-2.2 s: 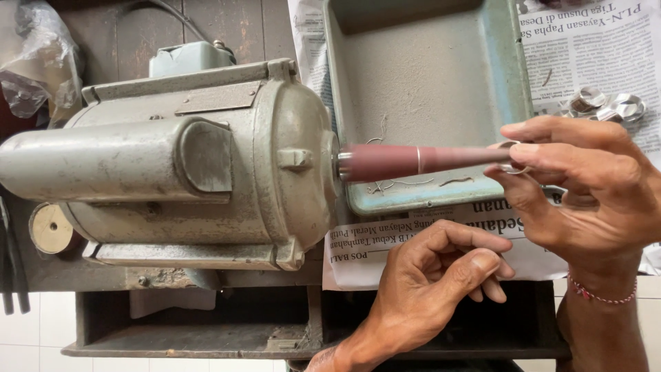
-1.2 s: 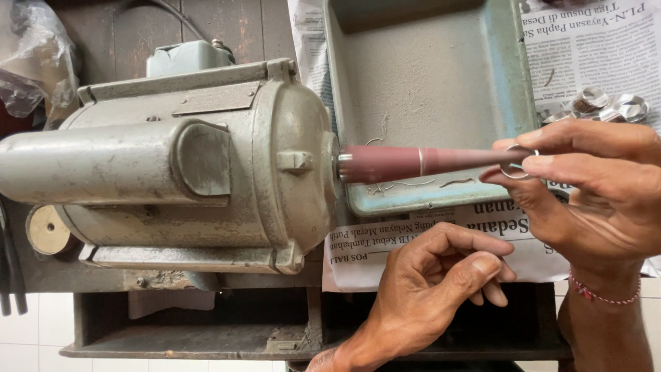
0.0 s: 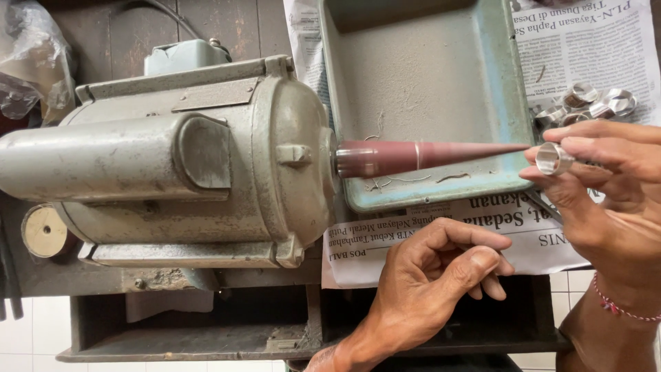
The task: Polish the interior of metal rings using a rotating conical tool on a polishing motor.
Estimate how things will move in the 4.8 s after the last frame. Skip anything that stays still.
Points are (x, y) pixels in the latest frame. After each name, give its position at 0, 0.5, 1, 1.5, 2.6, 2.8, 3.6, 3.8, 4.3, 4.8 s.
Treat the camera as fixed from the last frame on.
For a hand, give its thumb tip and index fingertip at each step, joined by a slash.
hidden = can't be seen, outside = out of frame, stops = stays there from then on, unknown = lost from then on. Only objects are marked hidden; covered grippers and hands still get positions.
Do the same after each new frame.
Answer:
silver ring: (553, 159) (559, 171) (536, 158) (535, 151) (518, 155) (520, 155) (512, 142) (515, 145) (482, 151) (474, 152)
right hand: (534, 167)/(565, 148) (544, 190)/(587, 155) (525, 179)/(555, 146) (516, 164)/(554, 145) (495, 168)/(528, 163) (496, 168)/(525, 168) (486, 147)/(522, 159) (487, 150)/(518, 145) (471, 160)/(491, 139) (463, 168)/(474, 133)

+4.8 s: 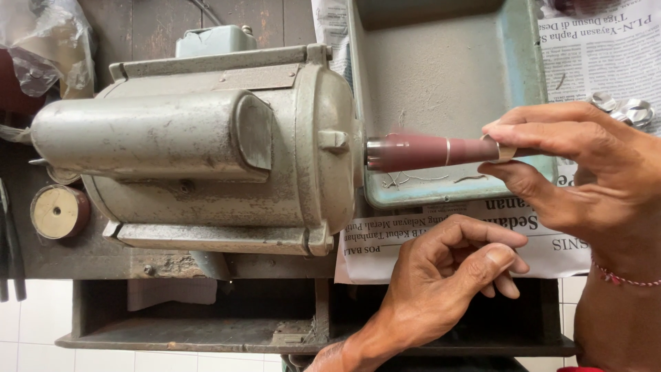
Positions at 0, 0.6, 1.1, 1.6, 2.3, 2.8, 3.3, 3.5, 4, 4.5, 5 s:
silver ring: (501, 149) (503, 147) (505, 146) (515, 144) (507, 150) (509, 149) (512, 146) (512, 146) (529, 143) (566, 213) (560, 212)
left hand: (506, 247)/(520, 242) (505, 248)/(520, 242) (507, 247)/(522, 243) (509, 248)/(523, 244) (507, 248)/(521, 242) (507, 248)/(521, 242) (507, 247)/(521, 243) (507, 246)/(520, 243) (509, 245)/(522, 240) (523, 249)/(532, 237) (511, 244)/(517, 218)
right hand: (487, 164)/(504, 129) (487, 169)/(504, 129) (493, 164)/(499, 125) (502, 160)/(504, 126) (496, 161)/(509, 134) (496, 168)/(506, 129) (503, 159)/(498, 128) (502, 160)/(498, 128) (522, 153)/(514, 133) (554, 230)/(589, 207) (551, 220)/(594, 207)

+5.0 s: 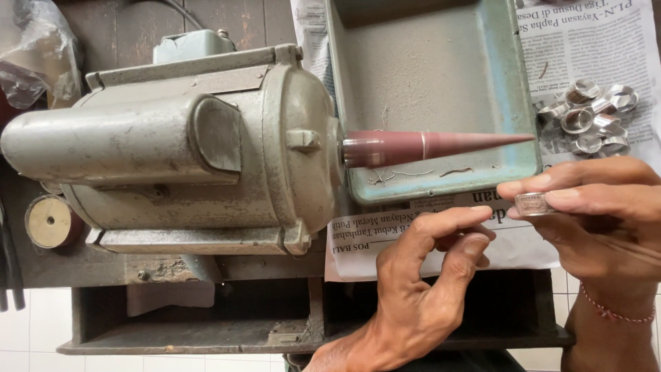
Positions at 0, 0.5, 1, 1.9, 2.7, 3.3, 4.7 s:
silver ring: (533, 205) (535, 205) (539, 199) (542, 140) (498, 143) (486, 146) (590, 181)
left hand: (480, 239)/(485, 213) (488, 245)/(501, 217) (492, 247)/(506, 217) (489, 244)/(492, 203) (492, 245)/(506, 224) (503, 251)/(517, 237) (527, 280)/(534, 265)
right hand: (526, 213)/(564, 199) (522, 208)/(557, 208) (528, 202)/(567, 195) (522, 149)/(561, 124) (487, 144)/(519, 134) (475, 153)/(503, 134) (569, 199)/(615, 175)

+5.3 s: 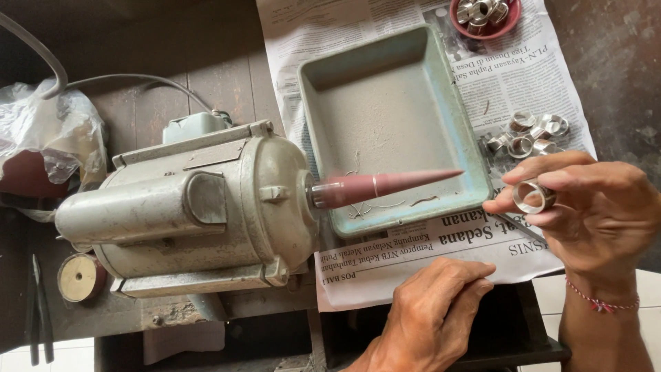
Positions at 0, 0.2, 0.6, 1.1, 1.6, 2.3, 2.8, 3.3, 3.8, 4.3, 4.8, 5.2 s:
silver ring: (533, 196) (523, 193) (472, 178) (433, 187) (431, 187) (426, 181) (479, 174) (494, 178) (486, 180) (453, 172) (425, 181) (423, 182)
right hand: (539, 217)/(548, 180) (519, 215)/(536, 177) (464, 192)/(480, 163) (429, 197)/(438, 172) (426, 205)/(436, 172) (422, 188)/(430, 168) (467, 192)/(488, 158) (484, 193)/(515, 165) (480, 187)/(497, 168) (458, 169)/(462, 159) (434, 176)/(427, 171) (427, 173)/(427, 171)

